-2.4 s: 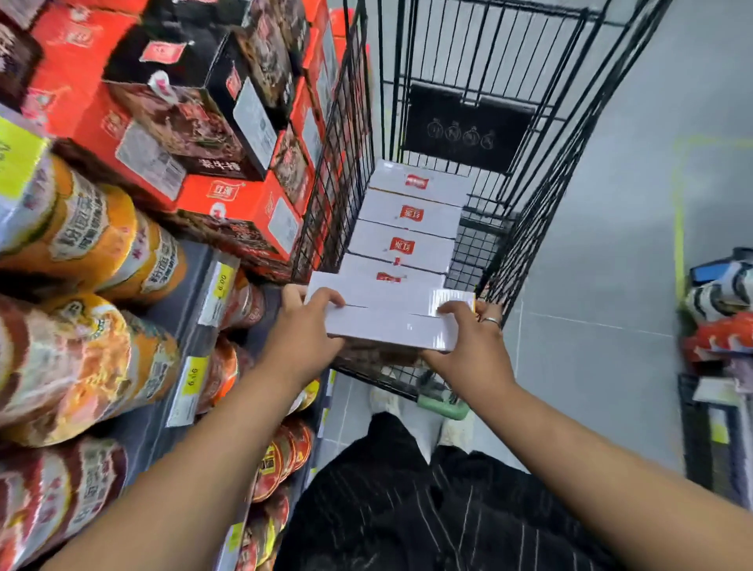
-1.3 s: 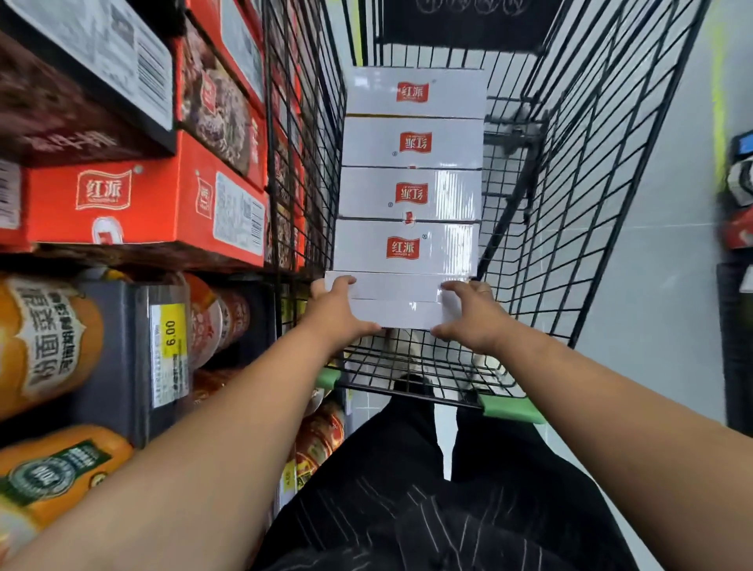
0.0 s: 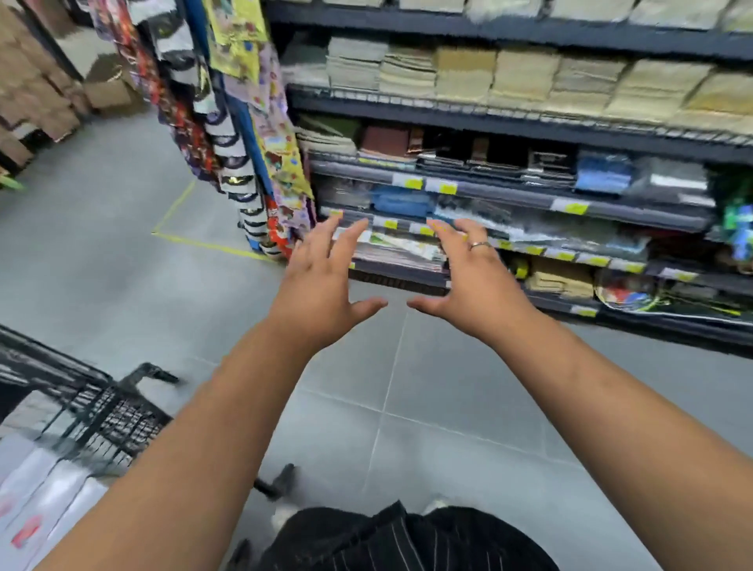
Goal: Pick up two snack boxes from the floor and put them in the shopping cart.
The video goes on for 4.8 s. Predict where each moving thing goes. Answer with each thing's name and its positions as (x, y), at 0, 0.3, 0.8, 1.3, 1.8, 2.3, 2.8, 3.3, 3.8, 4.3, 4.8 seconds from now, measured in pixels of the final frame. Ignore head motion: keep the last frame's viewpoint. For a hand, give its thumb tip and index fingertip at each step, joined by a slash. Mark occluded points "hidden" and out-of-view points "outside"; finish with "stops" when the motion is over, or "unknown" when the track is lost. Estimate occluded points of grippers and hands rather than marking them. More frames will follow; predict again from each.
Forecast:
left hand: (397, 297)/(374, 216) (594, 255)/(594, 153) outside outside unknown
right hand: (418, 298)/(444, 214) (601, 258)/(668, 173) outside outside unknown

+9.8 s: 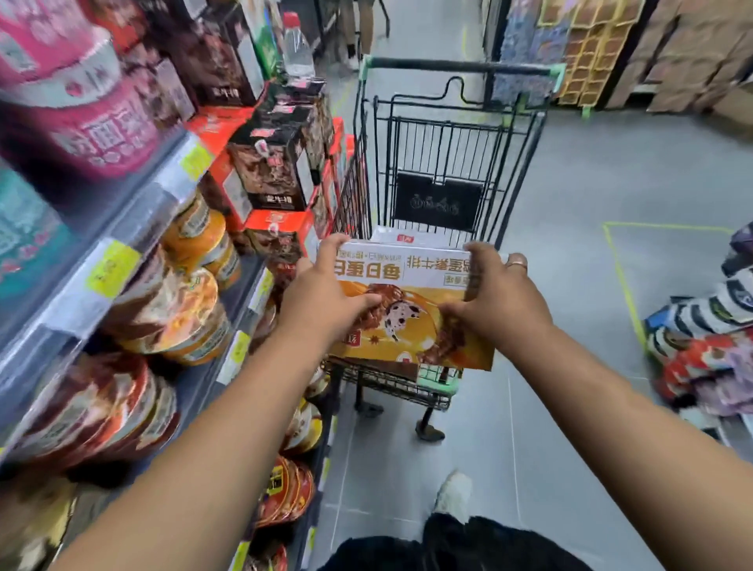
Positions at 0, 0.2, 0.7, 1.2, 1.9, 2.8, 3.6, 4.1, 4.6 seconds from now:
yellow and white snack box: (408, 306) (411, 277) (415, 242) (416, 226) (409, 229) (409, 229) hidden hidden hidden
left hand: (383, 288)/(346, 234) (395, 240)/(365, 202) (393, 202)/(376, 184) (393, 207)/(385, 193) (417, 204)/(412, 177) outside unknown
right hand: (444, 299)/(467, 243) (448, 248)/(462, 205) (442, 209)/(444, 190) (436, 208)/(438, 196) (440, 212)/(455, 187) outside unknown

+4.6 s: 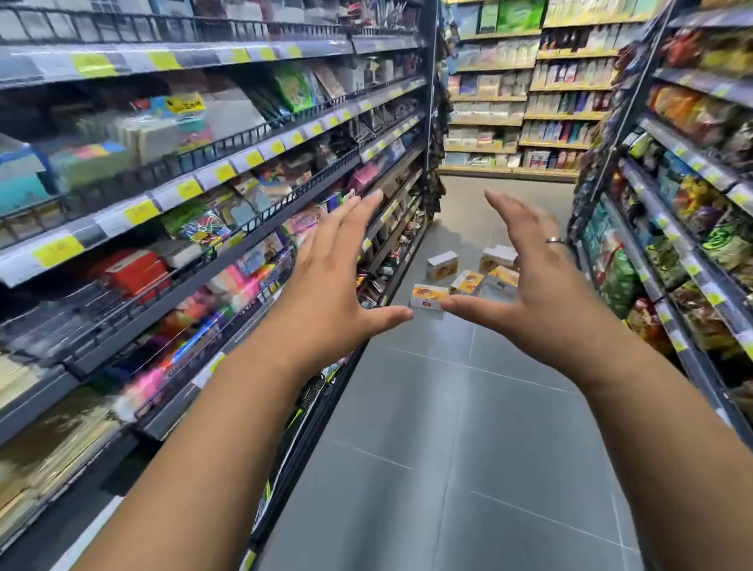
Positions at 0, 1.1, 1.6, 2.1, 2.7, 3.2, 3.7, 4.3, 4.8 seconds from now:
yellow and white snack box: (429, 297) (429, 297) (429, 297) (429, 297) (429, 297) (430, 298) (443, 275) (489, 199) (529, 182)
left hand: (422, 307)/(387, 185) (472, 204)/(464, 172) (473, 181)/(465, 160) (447, 190)/(442, 178) (439, 253)/(434, 244) (426, 292)/(419, 284) (440, 268)/(434, 258) (482, 193)/(481, 180) (522, 178)/(530, 160)
right hand: (447, 303)/(488, 186) (486, 207)/(502, 180) (483, 187)/(490, 167) (454, 196)/(463, 183) (439, 259)/(449, 255) (437, 295)/(447, 289) (447, 273)/(459, 266) (490, 199)/(511, 188) (529, 184)/(560, 168)

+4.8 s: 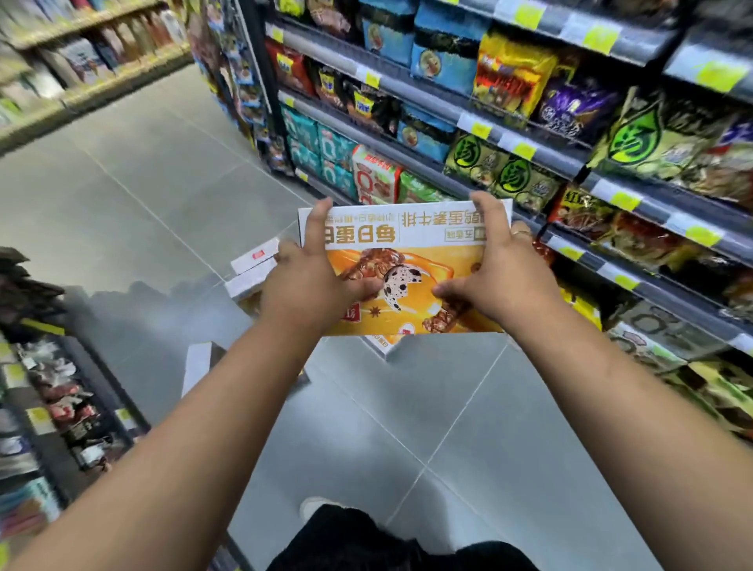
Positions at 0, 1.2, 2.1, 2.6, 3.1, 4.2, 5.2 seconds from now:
yellow and white snack box: (404, 268) outside hidden hidden hidden hidden hidden
left hand: (393, 283)/(338, 201) outside unknown

